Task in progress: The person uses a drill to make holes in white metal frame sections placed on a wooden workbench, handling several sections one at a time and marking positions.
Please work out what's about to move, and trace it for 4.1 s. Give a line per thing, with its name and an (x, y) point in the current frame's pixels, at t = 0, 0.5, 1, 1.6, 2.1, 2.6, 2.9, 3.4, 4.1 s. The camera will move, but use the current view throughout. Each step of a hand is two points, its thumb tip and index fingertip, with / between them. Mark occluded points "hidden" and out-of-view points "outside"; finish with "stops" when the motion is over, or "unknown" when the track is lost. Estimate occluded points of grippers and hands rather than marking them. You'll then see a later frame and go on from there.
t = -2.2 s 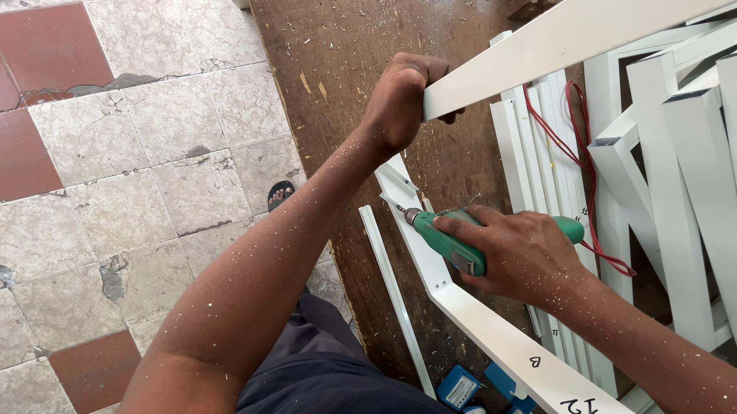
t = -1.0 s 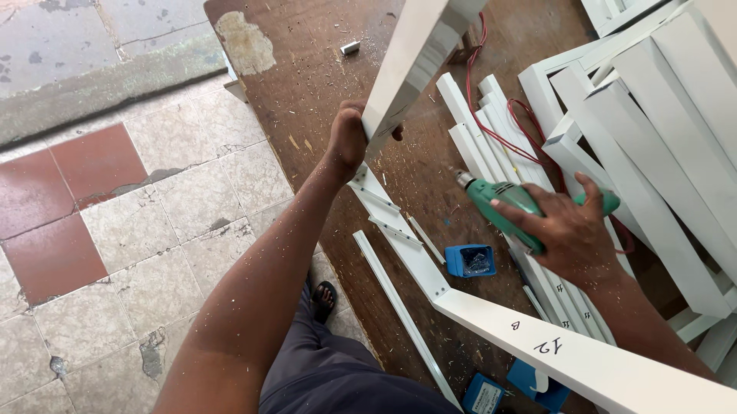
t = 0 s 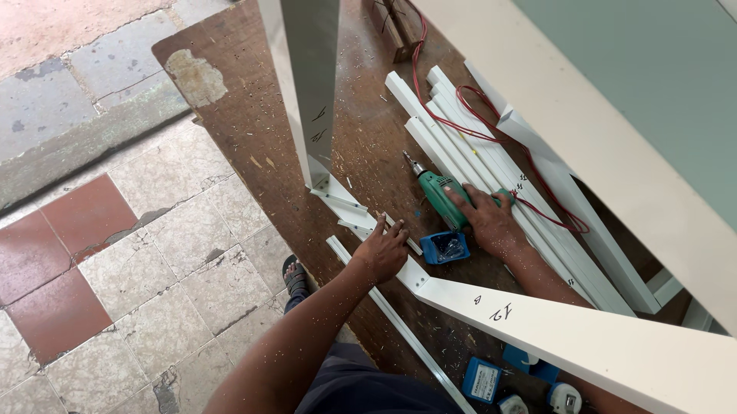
short white metal angle strip: (402, 233) (413, 253) (413, 277) (394, 247) (385, 247) (376, 241) (375, 237) stops
left hand: (398, 259)/(394, 253) (400, 267)/(393, 266) (397, 288)/(392, 288) (307, 318)/(315, 309) (250, 251)/(261, 244) (237, 237)/(249, 230) (232, 239)/(246, 232) stops
right hand: (472, 223)/(448, 190) (497, 240)/(510, 206) (485, 366)/(498, 352) (371, 269)/(373, 256) (378, 255)/(379, 254) (372, 250)/(373, 243) stops

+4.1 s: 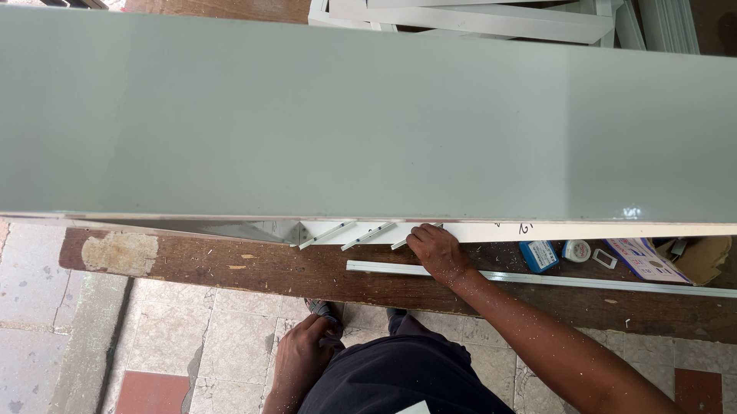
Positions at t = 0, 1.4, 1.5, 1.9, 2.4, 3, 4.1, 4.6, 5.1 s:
short white metal angle strip: (413, 236) (418, 238) (418, 238) (418, 238) (432, 225) hidden hidden hidden hidden
left hand: (325, 346)/(332, 331) (331, 344)/(336, 334) (331, 342)/(338, 334) (361, 331)/(367, 319) (423, 237)/(424, 223) (422, 246)/(420, 242) (429, 230)/(427, 229) stops
right hand: (418, 243)/(416, 241) (412, 292)/(409, 284) (417, 310)/(416, 299) (496, 294)/(498, 285) (556, 273)/(556, 264) (560, 254)/(562, 247) (566, 252)/(573, 251) stops

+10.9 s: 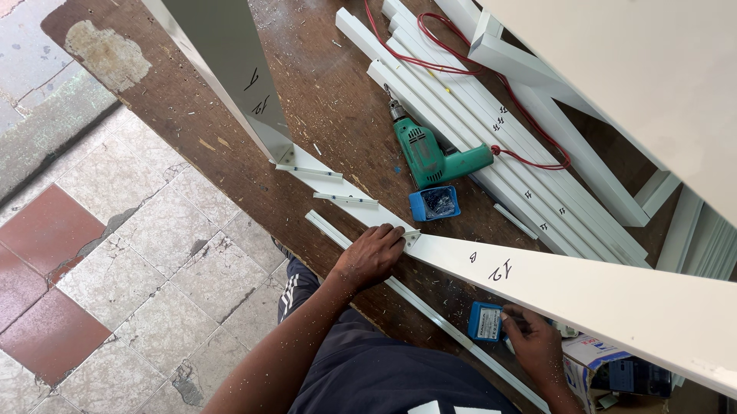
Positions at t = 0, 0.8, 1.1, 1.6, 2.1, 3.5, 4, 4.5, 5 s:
left hand: (395, 250)/(398, 240) (392, 250)/(399, 238) (393, 248)/(397, 238) (369, 327)/(376, 314) (321, 354)/(328, 336) (300, 342)/(307, 325) (358, 305)/(364, 285) (373, 283)/(374, 260) (372, 280)/(374, 254)
right hand: (503, 317)/(506, 311) (503, 317)/(505, 310) (502, 317)/(504, 311) (443, 330)/(444, 316) (394, 245)/(392, 234) (391, 238)/(389, 237) (390, 237)/(389, 237) (387, 240)/(389, 239) (385, 241)/(388, 240)

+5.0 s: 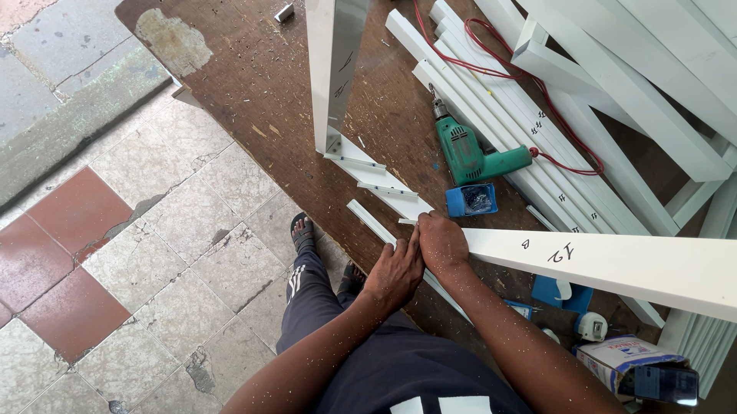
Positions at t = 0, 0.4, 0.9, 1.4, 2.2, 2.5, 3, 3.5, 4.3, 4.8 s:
short white metal angle strip: (421, 223) (420, 223) (420, 223) (419, 221) (426, 225) (431, 225) (437, 225) stops
left hand: (411, 266)/(413, 241) (409, 268)/(413, 237) (409, 266)/(415, 239) (412, 266)/(411, 245) (412, 275)/(418, 237) (416, 274)/(417, 248) (424, 269)/(423, 251) stops
right hand: (422, 228)/(425, 228) (422, 228)/(425, 228) (423, 229)/(425, 229) (422, 230)/(425, 227) (437, 274)/(434, 254) (511, 264)/(515, 256) (488, 229)/(481, 221) (475, 229)/(469, 222) stops

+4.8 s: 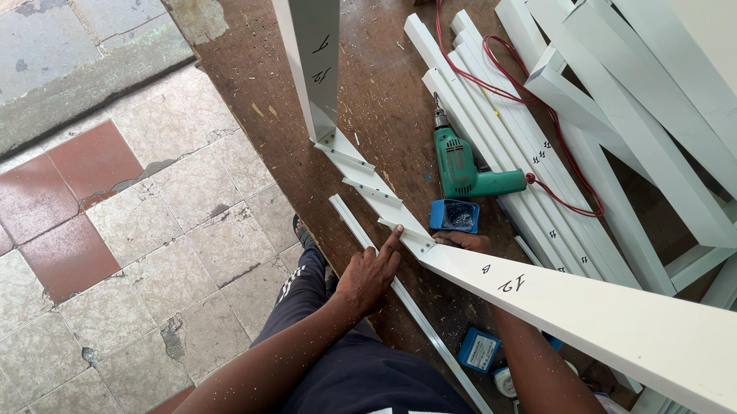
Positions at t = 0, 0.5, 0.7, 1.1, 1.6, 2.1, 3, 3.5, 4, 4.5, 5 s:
small metal screw: hidden hidden hidden hidden hidden hidden hidden (465, 188) (452, 111) (416, 108) (393, 102)
left hand: (385, 274)/(386, 259) (388, 262)/(404, 230) (389, 255)/(400, 226) (390, 256)/(400, 227) (389, 258)/(401, 226) (388, 254)/(398, 224) stops
right hand: (437, 246)/(435, 237) (436, 245)/(434, 236) (437, 244)/(433, 235) (462, 268)/(461, 253) (431, 269)/(437, 243) (493, 162)/(498, 150) (457, 214)/(454, 210) (467, 188)/(474, 191) (451, 103)/(452, 106) (417, 105)/(420, 105) (391, 97)/(395, 100)

